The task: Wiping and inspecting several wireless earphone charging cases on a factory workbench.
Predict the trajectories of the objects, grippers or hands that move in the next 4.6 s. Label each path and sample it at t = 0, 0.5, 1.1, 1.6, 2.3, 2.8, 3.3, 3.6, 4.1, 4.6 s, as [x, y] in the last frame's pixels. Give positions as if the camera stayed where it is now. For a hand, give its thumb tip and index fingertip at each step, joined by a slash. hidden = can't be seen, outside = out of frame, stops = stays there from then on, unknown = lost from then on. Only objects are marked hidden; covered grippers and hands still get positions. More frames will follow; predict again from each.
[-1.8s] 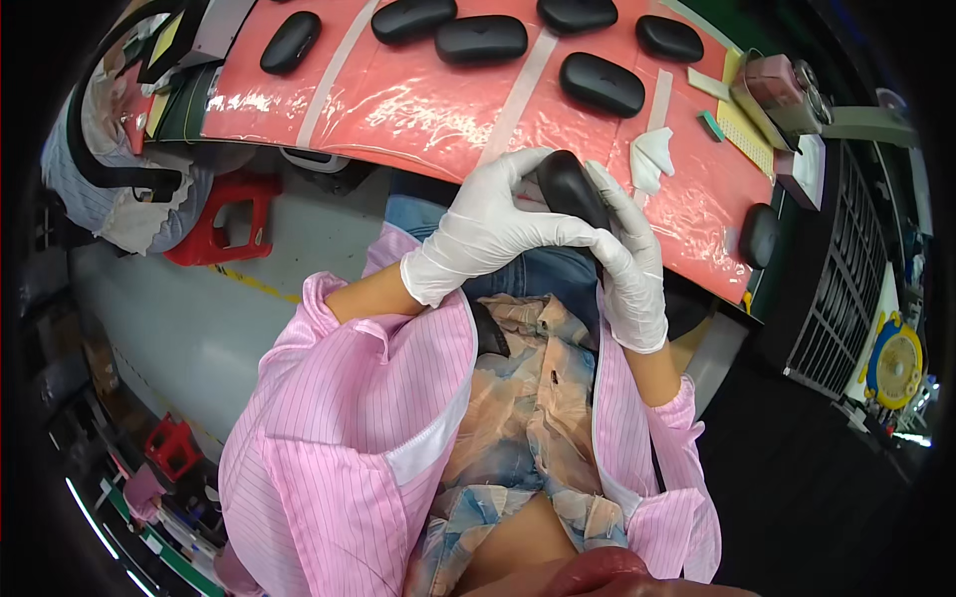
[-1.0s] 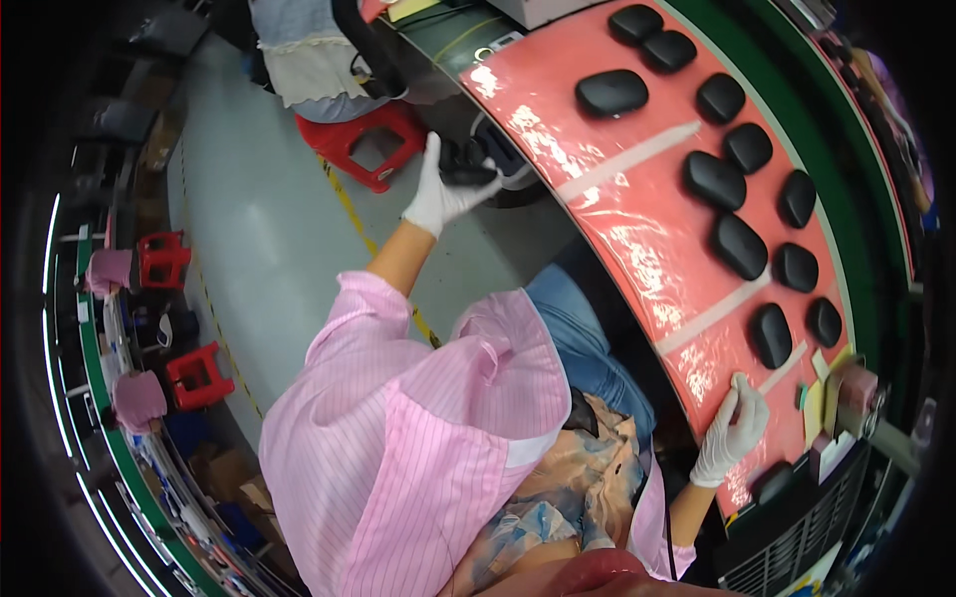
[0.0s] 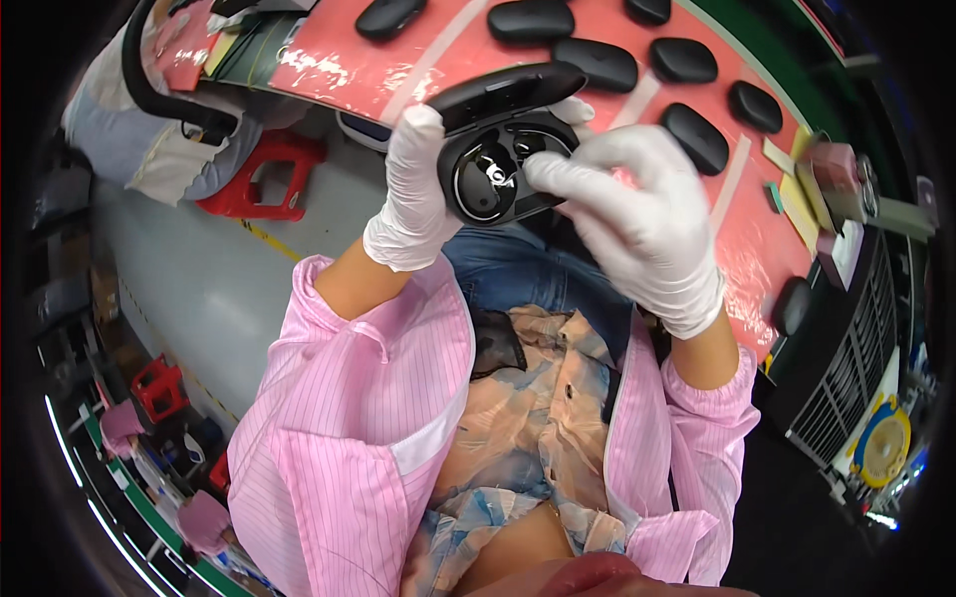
black earphone charging case: [505, 146] [638, 179] [638, 154] [666, 170] [662, 198] [659, 191] [647, 189] [645, 192] [662, 205] [655, 212]
white wiping cloth: [541, 169] [673, 203] [859, 164] [677, 197] [698, 242] [654, 243] [694, 244] [706, 235] [676, 275] [702, 272]
left hand: [407, 109]/[557, 77] [608, 114]/[678, 122] [580, 86]/[657, 95] [651, 105]/[697, 109] [634, 116]/[699, 152] [630, 96]/[694, 140] [601, 89]/[684, 141] [589, 90]/[683, 144] [578, 84]/[703, 141] [621, 106]/[697, 173]
right hand: [583, 197]/[545, 166] [679, 227]/[676, 196] [862, 170]/[861, 156] [702, 225]/[674, 197] [704, 258]/[697, 238] [682, 262]/[661, 232] [682, 254]/[690, 243] [700, 251]/[702, 234] [686, 277]/[679, 274] [700, 273]/[699, 270]

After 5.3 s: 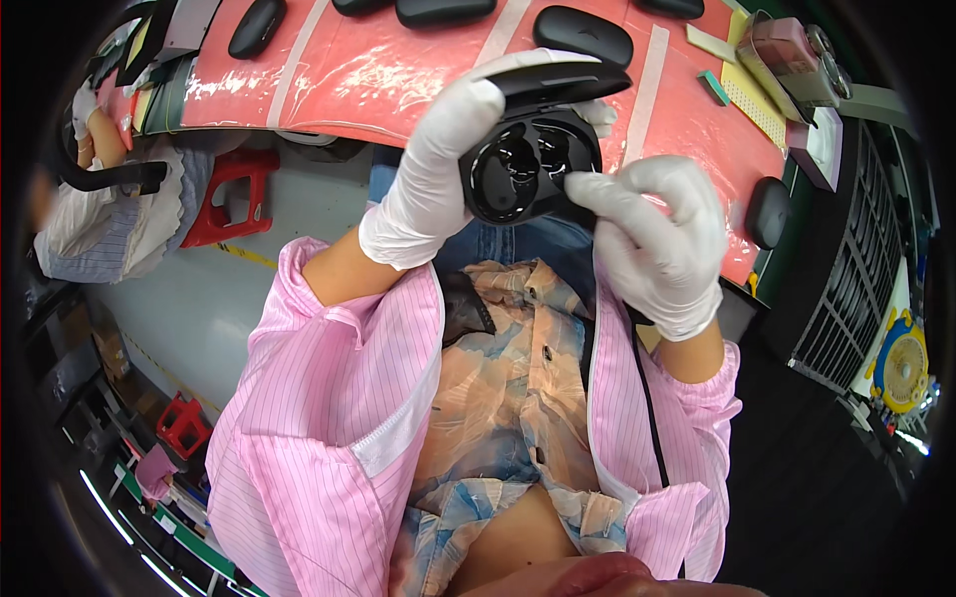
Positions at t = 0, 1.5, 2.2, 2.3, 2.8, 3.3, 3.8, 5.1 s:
black earphone charging case: [533, 146] [512, 156] [493, 154] [494, 146] [505, 146] [528, 152] [531, 177] [550, 165]
white wiping cloth: [580, 187] [563, 166] [585, 224] [589, 217] [586, 162] [646, 163] [572, 164] [618, 133]
left hand: [467, 67]/[590, 65] [446, 72]/[570, 78] [447, 87]/[560, 84] [429, 73]/[553, 78] [418, 60]/[539, 81] [432, 56]/[561, 86] [473, 72]/[568, 114] [521, 108]/[573, 133]
right hand: [626, 205]/[595, 189] [613, 178]/[578, 162] [636, 212]/[601, 191] [632, 219]/[603, 198] [604, 182]/[587, 161] [652, 174]/[650, 149] [629, 166]/[583, 149] [622, 153]/[610, 115]

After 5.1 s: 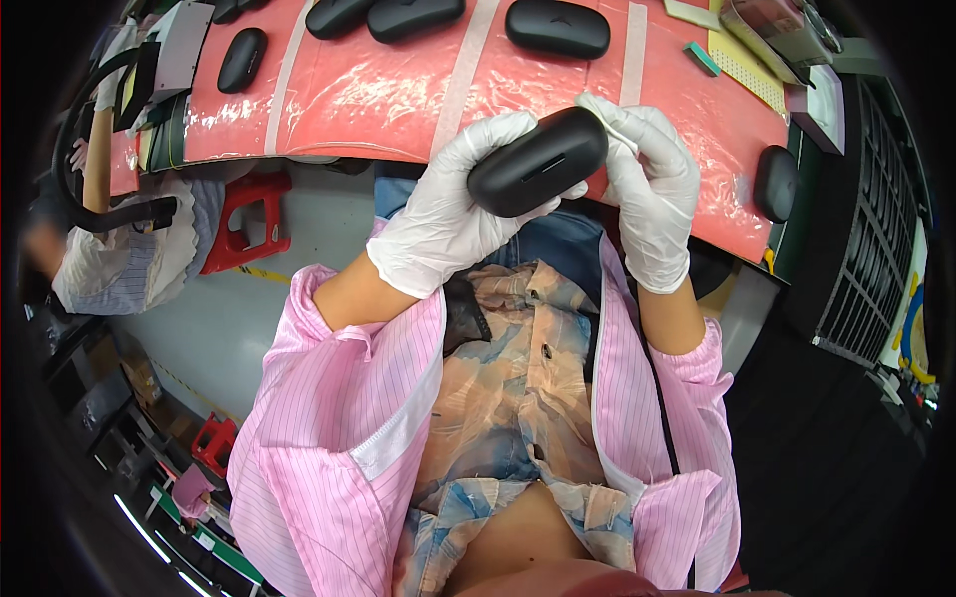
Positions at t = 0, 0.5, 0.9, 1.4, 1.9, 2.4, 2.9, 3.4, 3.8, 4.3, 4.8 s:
black earphone charging case: [538, 161] [543, 129] [557, 149] [558, 145] [560, 155] [545, 147] [525, 136] [518, 101] [561, 167] [546, 147] [512, 137]
white wiping cloth: [603, 119] [636, 142] [624, 124] [610, 128] [591, 153] [621, 140] [569, 189] [514, 182] [655, 130] [560, 200] [497, 218]
left hand: [500, 108]/[558, 126] [522, 114]/[563, 110] [522, 117]/[580, 146] [557, 166]/[563, 103] [573, 185]/[556, 69] [574, 186]/[556, 89] [446, 70]/[547, 93] [446, 73]/[512, 51] [543, 89]/[576, 112] [531, 65]/[550, 110] [466, 69]/[575, 94]
right hand: [611, 139]/[592, 101] [634, 150]/[627, 120] [613, 142]/[615, 104] [618, 158]/[600, 119] [592, 188]/[564, 162] [619, 147]/[601, 113] [609, 201]/[568, 180] [535, 198]/[501, 186] [657, 144]/[646, 108] [584, 217]/[546, 198] [570, 210]/[511, 208]

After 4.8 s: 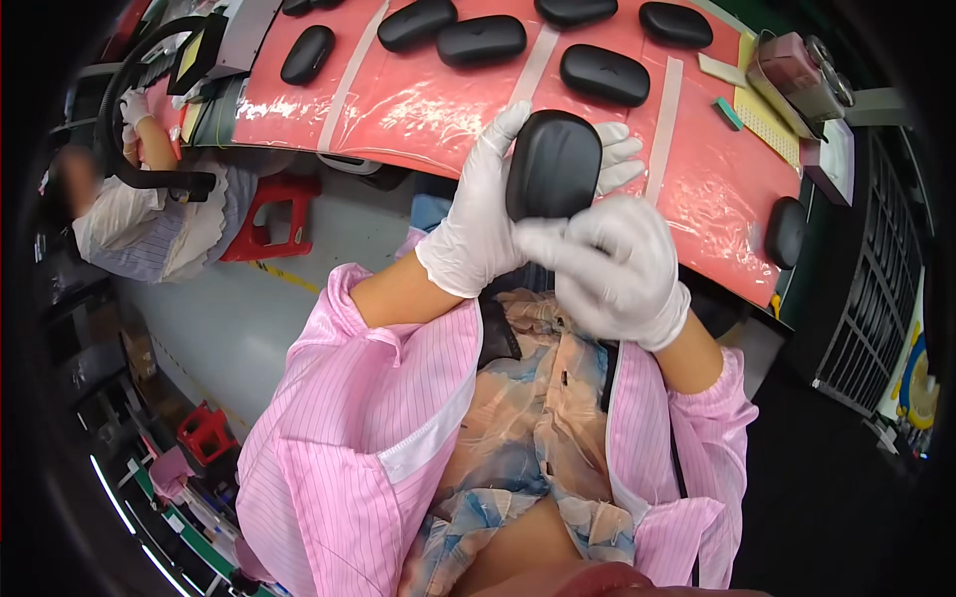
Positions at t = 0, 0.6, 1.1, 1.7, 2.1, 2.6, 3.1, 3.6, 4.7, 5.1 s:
black earphone charging case: [553, 167] [548, 155] [630, 185] [741, 214] [851, 347] hidden hidden hidden hidden hidden
black earphone charging case: [786, 231] [786, 231] [786, 231] [777, 207] [875, 365] hidden hidden hidden hidden hidden
white wiping cloth: [533, 237] [543, 235] [696, 162] stops
left hand: [520, 100]/[611, 134] [501, 91]/[605, 103] [632, 160]/[632, 123] [634, 180]/[638, 162] [640, 196]/[650, 183] [643, 219]/[662, 207] [662, 149]/[685, 140] outside outside outside
right hand: [599, 237]/[549, 228] [580, 252]/[547, 231] [623, 228]/[673, 170] [735, 230]/[758, 217] [845, 354]/[859, 359] [823, 356]/[849, 345] [730, 262]/[762, 228] [690, 238]/[709, 209] [683, 237]/[687, 212] [683, 239]/[688, 214]

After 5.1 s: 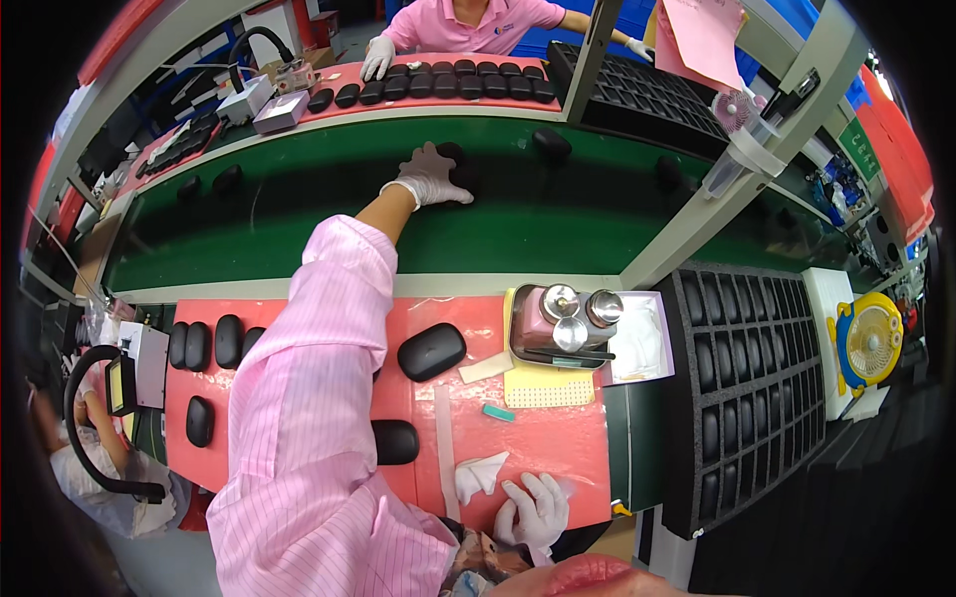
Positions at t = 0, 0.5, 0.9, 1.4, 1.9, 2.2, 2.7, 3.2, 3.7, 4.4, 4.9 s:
white wiping cloth: [480, 475] [480, 475] [480, 475] [480, 475] [480, 475] [480, 475] [480, 475] [480, 475] [466, 471] [481, 458] [481, 450]
black earphone charging case: [456, 175] [188, 380] [247, 497] [350, 578] [364, 581] [367, 584] [368, 588] [380, 590] [313, 578] [169, 485] [177, 487]
black earphone charging case: [450, 152] [183, 281] [227, 448] stops
left hand: [467, 202]/[448, 172] [229, 372]/[199, 304] [276, 495]/[241, 463] [385, 507]/[397, 455] [409, 536]/[402, 479] [417, 547]/[408, 483] [420, 529]/[417, 483] [412, 541]/[415, 494] [266, 537]/[366, 506] [189, 464]/[182, 472] [169, 488]/[172, 478]
right hand: [514, 500]/[507, 484] [521, 486]/[512, 470] [517, 488]/[505, 475] [412, 518]/[415, 485] [418, 543]/[415, 496] [428, 542]/[419, 494] [447, 547]/[457, 522] [564, 501]/[564, 501] [503, 476]/[510, 453] [500, 455]/[496, 437] [509, 444]/[503, 429]

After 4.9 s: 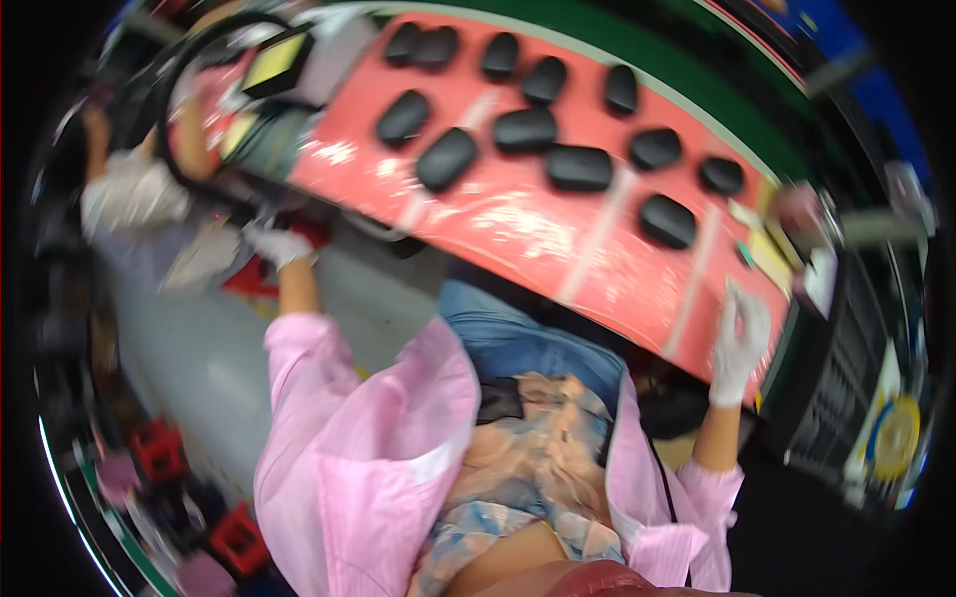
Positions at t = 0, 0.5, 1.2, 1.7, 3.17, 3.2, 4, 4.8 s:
white wiping cloth: [733, 288] [822, 201] [667, 291] [648, 329] [694, 307] [696, 309] [693, 306] [643, 329]
black earphone charging case: [263, 221] [379, 241] [621, 279] [618, 292] [635, 298] [642, 302] [644, 306] [664, 304]
left hand: [246, 223]/[256, 212] [301, 242]/[377, 182] [597, 235]/[652, 210] [596, 247]/[652, 230] [604, 226]/[659, 262] [609, 230]/[660, 260] [643, 329]/[657, 267] [637, 321]/[676, 252]
right hand: [738, 298]/[740, 284] [825, 206]/[822, 192] [672, 306]/[657, 296] [664, 329]/[647, 321] [694, 307]/[691, 286] [696, 306]/[692, 285] [691, 305]/[680, 280] [654, 341]/[653, 321]

